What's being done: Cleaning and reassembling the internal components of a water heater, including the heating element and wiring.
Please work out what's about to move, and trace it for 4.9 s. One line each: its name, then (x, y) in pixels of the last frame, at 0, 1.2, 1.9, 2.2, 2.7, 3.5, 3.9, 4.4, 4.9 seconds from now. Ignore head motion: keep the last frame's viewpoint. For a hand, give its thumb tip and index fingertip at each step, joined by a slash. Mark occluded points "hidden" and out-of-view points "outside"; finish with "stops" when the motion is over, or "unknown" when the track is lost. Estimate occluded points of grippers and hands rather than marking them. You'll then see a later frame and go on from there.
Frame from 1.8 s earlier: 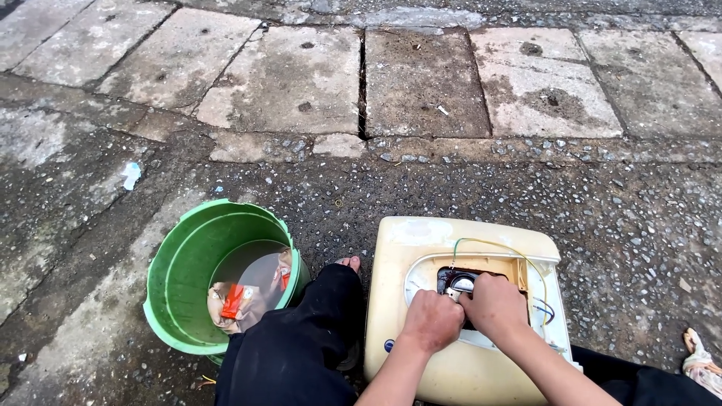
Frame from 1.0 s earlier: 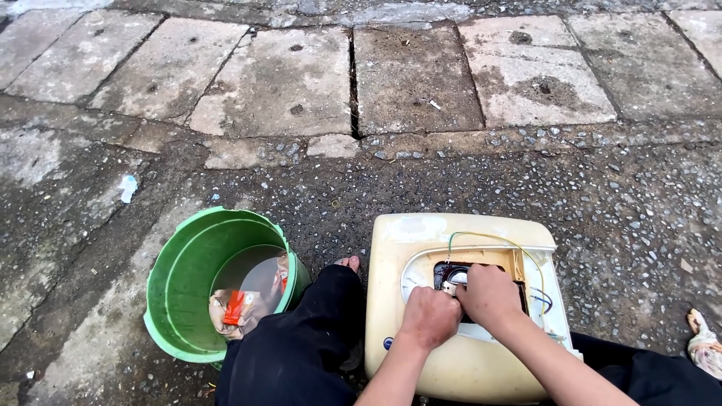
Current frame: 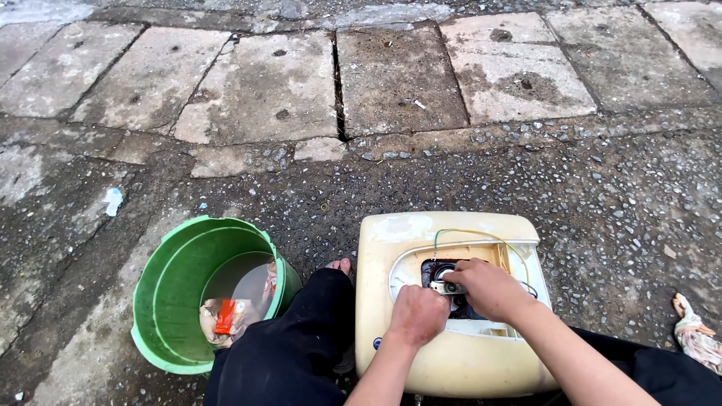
right hand: (474, 292)/(448, 279) (455, 289)/(462, 288) (468, 301)/(473, 300) (464, 306)/(470, 313) (467, 309)/(469, 308) (466, 305)/(467, 307) (459, 287)/(467, 289) (452, 286)/(469, 287) (453, 287)/(467, 284)

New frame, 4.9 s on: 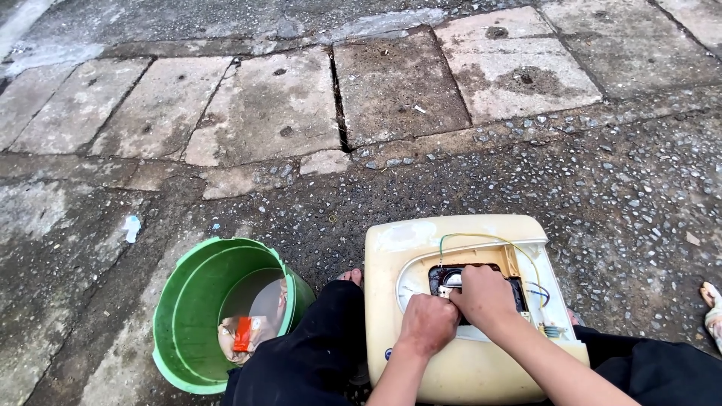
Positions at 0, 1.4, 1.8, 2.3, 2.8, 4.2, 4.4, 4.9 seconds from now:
left hand: (452, 309)/(447, 319) (451, 308)/(447, 317) (454, 305)/(448, 315) (441, 301)/(446, 296) (441, 305)/(441, 288) (453, 288)/(444, 290) (456, 290)/(447, 298) (456, 291)/(446, 296)
right hand: (459, 294)/(473, 290) (475, 313)/(481, 318) (474, 316)/(476, 310) (477, 318)/(475, 310) stops

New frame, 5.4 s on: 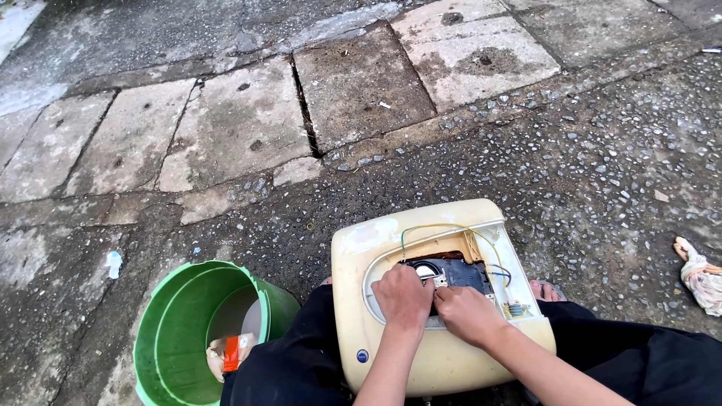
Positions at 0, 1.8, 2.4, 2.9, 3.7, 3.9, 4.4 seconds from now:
heating element flange with metal clamp bracket: (433, 281) (423, 280) (423, 280) (423, 280) (423, 280) (423, 280) (429, 266)
small steel wrench: hidden outside outside outside (394, 262) (408, 262) (419, 258)
right hand: (446, 309)/(443, 303) outside outside unknown

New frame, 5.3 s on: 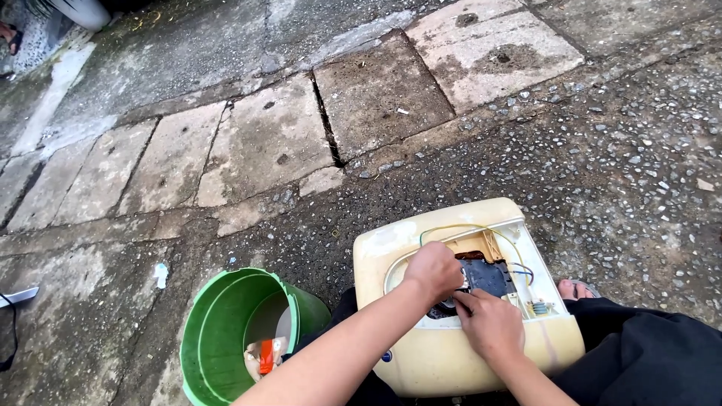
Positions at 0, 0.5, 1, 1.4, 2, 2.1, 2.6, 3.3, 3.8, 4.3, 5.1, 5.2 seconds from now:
left hand: (446, 275)/(436, 282) (428, 279)/(421, 287) (439, 282)/(422, 292) (425, 281)/(417, 288) (442, 278)/(420, 286) (436, 277)/(421, 286) (428, 284)/(418, 292) (431, 279)/(421, 286) (424, 283)/(417, 280) (438, 284)/(424, 291) (433, 283)/(422, 290) (432, 284)/(421, 291)

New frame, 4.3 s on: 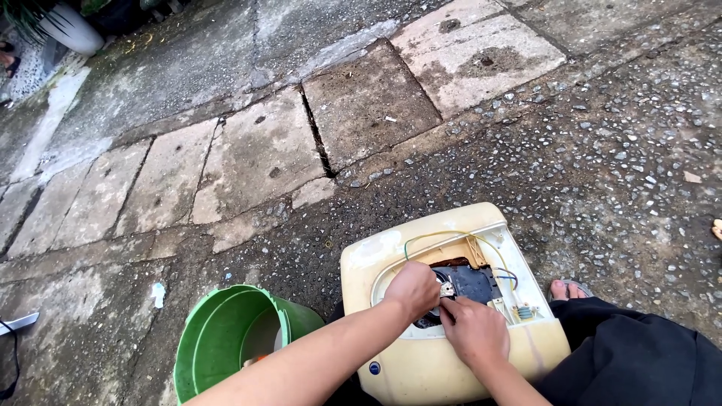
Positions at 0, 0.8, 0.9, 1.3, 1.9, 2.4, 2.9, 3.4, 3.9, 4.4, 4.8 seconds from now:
left hand: (424, 290)/(411, 298) (418, 290)/(409, 297) (418, 291)/(408, 298) (416, 296)/(407, 293) (415, 284)/(404, 288) (408, 292)/(401, 296) (421, 287)/(404, 294) (408, 287)/(399, 294) (414, 294)/(406, 298) (422, 288)/(409, 293) (396, 285)/(394, 290)

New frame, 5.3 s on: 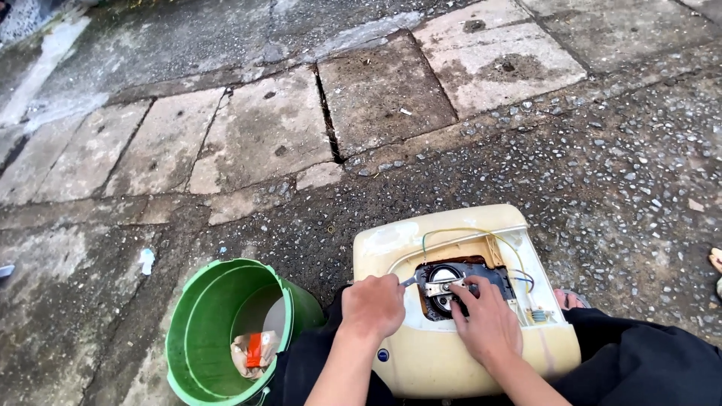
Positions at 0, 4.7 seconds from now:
small steel wrench: (406, 283) (346, 310)
left hand: (398, 287)/(389, 297) (336, 326)/(327, 334)

